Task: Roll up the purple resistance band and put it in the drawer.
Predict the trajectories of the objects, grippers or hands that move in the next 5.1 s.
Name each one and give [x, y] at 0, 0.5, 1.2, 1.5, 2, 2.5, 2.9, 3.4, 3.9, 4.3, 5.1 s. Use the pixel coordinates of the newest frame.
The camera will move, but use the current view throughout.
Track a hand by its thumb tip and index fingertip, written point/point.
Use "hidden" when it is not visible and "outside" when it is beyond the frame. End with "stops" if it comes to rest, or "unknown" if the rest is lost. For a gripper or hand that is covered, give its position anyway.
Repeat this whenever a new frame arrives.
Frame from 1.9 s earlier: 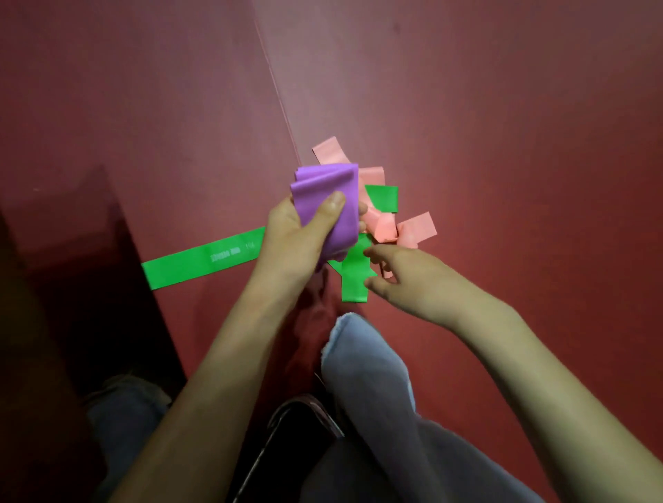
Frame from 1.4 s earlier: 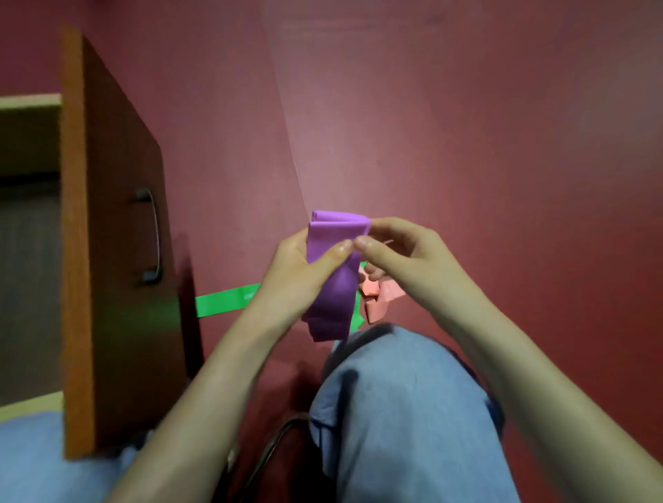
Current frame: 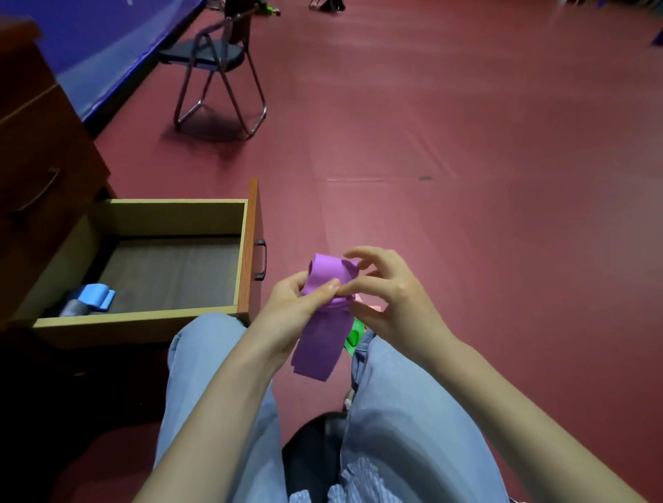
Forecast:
purple resistance band: [328, 309] [327, 314] [345, 301] [336, 322] [334, 327] [333, 336] [338, 309] [328, 342] [270, 290] [176, 263] [102, 267]
left hand: [340, 277]/[350, 276] [341, 278]/[343, 267] [331, 277]/[348, 297] [299, 261]/[352, 299] [335, 296]/[339, 281] [343, 306]/[337, 276] [308, 289]/[349, 315] [336, 324]/[339, 316] [269, 279]/[271, 271] [171, 258]/[169, 258] [102, 273]/[89, 267]
right hand: [345, 296]/[335, 293] [334, 293]/[328, 294] [353, 275]/[360, 261] [346, 295]/[353, 287] [356, 287]/[342, 277] [333, 307]/[320, 307] [343, 310]/[346, 274] [360, 340]/[333, 294] [275, 298]/[269, 291] [182, 263]/[185, 262] [105, 265]/[102, 269]

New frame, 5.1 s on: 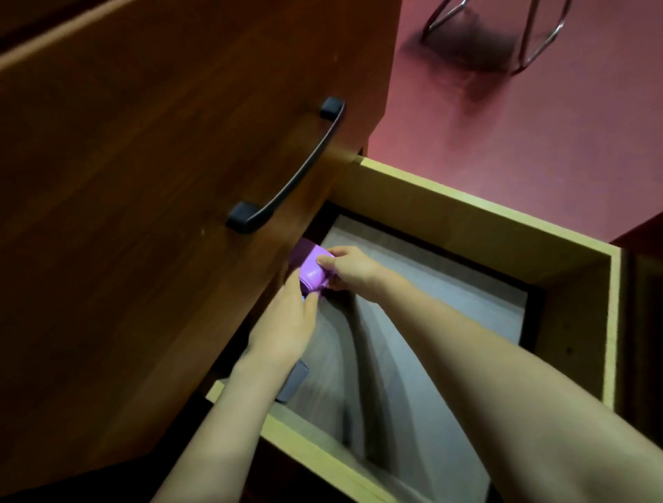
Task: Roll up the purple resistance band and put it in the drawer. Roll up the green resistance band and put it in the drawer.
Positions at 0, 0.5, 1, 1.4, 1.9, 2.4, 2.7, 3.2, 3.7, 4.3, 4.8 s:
green resistance band bunch: outside outside outside outside outside outside outside outside outside [589, 502] outside
left hand: [313, 288]/[300, 262] [413, 308]/[400, 263] outside outside outside outside outside outside [651, 482]/outside [564, 484]/[583, 490] [572, 493]/[592, 500]
right hand: [316, 260]/[310, 259] [414, 308]/[400, 293] outside outside outside outside outside outside outside outside outside

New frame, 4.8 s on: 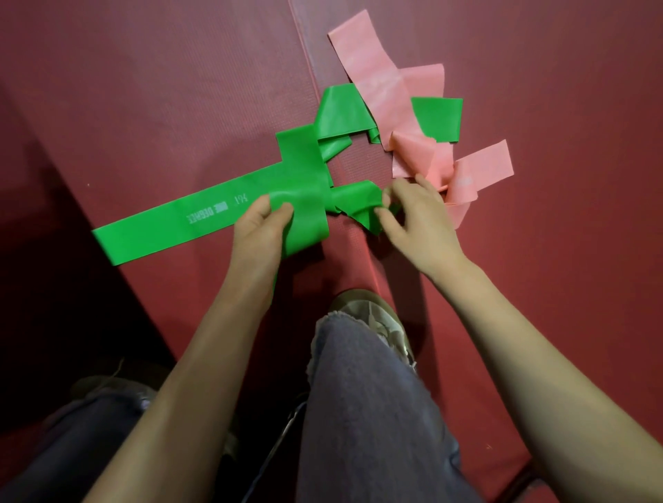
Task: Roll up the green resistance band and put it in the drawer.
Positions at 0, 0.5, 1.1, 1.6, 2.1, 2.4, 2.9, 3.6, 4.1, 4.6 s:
green resistance band bunch: [304, 207] [317, 208] [325, 199] [296, 175] [284, 178] [280, 214] [291, 185] [335, 185] [317, 175] [316, 188]
left hand: [294, 206]/[304, 201] [311, 203]/[316, 171] [322, 189]/[332, 185] [275, 150]/[293, 156] [246, 123]/[264, 131] [262, 129]/[281, 137] [277, 166]/[294, 161] [348, 205]/[344, 232] [305, 206]/[319, 196] [279, 165]/[293, 183]
right hand: [380, 206]/[385, 208] [328, 183]/[347, 185] [334, 174]/[344, 177] [317, 199]/[323, 204] [319, 221]/[328, 233] [277, 262]/[274, 241] [346, 110]/[341, 125] [353, 125]/[329, 136] [382, 91]/[366, 79] [338, 190]/[329, 181]

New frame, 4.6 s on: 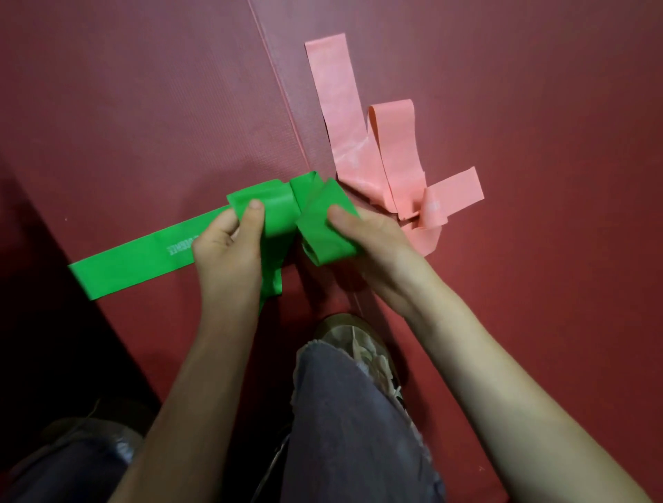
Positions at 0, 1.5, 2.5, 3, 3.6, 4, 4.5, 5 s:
green resistance band bunch: [295, 218] [311, 227] [312, 240] [305, 254] [288, 227] [284, 237] [302, 196] [336, 213]
left hand: [257, 200]/[270, 216] [302, 208]/[318, 189] [307, 222]/[322, 218] [295, 242]/[306, 232] [268, 203]/[280, 199] [262, 217]/[273, 216] [270, 180]/[284, 174] [310, 178]/[325, 170]
right hand: [314, 222]/[305, 214] [329, 216]/[329, 202] [325, 216]/[330, 209] [308, 188]/[307, 174] [303, 183]/[314, 166] [309, 193]/[300, 191] [393, 155]/[393, 126] [338, 215]/[337, 177]

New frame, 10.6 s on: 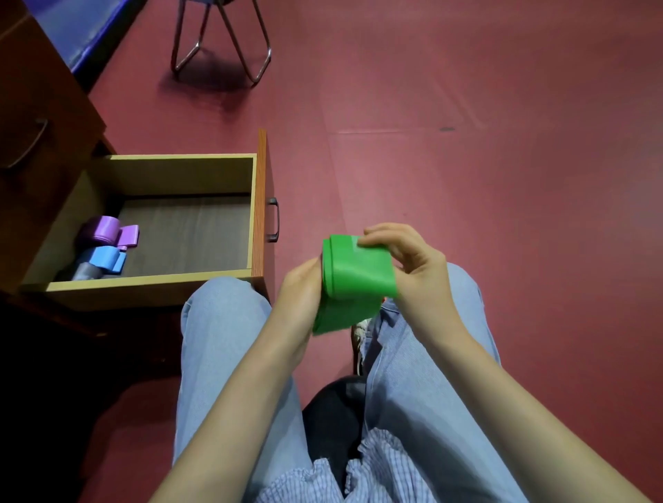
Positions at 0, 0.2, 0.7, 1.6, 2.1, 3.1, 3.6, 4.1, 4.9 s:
green resistance band bunch: [354, 278] [350, 295] [337, 279] [328, 302] [263, 257] [133, 194] [119, 203] [121, 210] [169, 172]
left hand: [337, 250]/[359, 257] [317, 238]/[363, 257] [338, 245]/[347, 242] [334, 263]/[355, 274] [277, 252]/[269, 228] [124, 196]/[107, 191] [118, 207]/[115, 201] [127, 216]/[119, 221] [314, 183]/[325, 180]
right hand: [360, 262]/[358, 238] [358, 277]/[349, 264] [339, 286]/[333, 256] [338, 299]/[327, 281] [284, 270]/[279, 252] [142, 200]/[147, 196] [120, 206]/[119, 205] [124, 207]/[131, 202] [336, 194]/[327, 187]

